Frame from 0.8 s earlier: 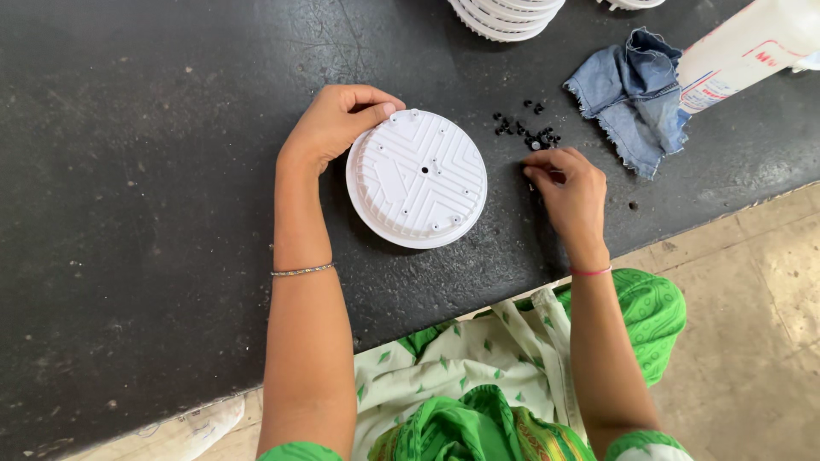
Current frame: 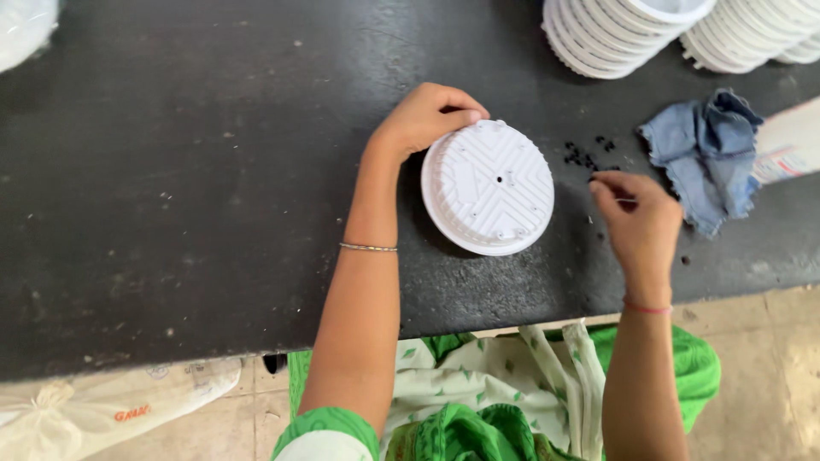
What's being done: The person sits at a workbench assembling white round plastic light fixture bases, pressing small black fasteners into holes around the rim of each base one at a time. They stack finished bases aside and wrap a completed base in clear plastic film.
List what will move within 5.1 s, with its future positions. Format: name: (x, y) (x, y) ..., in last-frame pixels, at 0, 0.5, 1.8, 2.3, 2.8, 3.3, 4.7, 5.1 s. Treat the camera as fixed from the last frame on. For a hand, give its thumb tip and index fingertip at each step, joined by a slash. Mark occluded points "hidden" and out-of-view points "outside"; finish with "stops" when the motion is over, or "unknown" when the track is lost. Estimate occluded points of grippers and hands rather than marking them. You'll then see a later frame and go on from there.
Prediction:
small black fastener: (591, 181) (492, 174) (494, 175) (496, 178) (497, 181) stops
tiny silver screw: (589, 219) (589, 219) (589, 219) (589, 219) (589, 219) (589, 219) (523, 241) (501, 244)
right hand: (592, 184)/(596, 171) (507, 182)/(501, 165) (505, 182)/(491, 88) (501, 171)/(483, 102) (498, 175)/(480, 101) (558, 140)/(578, 86) (541, 247)/(539, 234) (513, 248)/(509, 237)

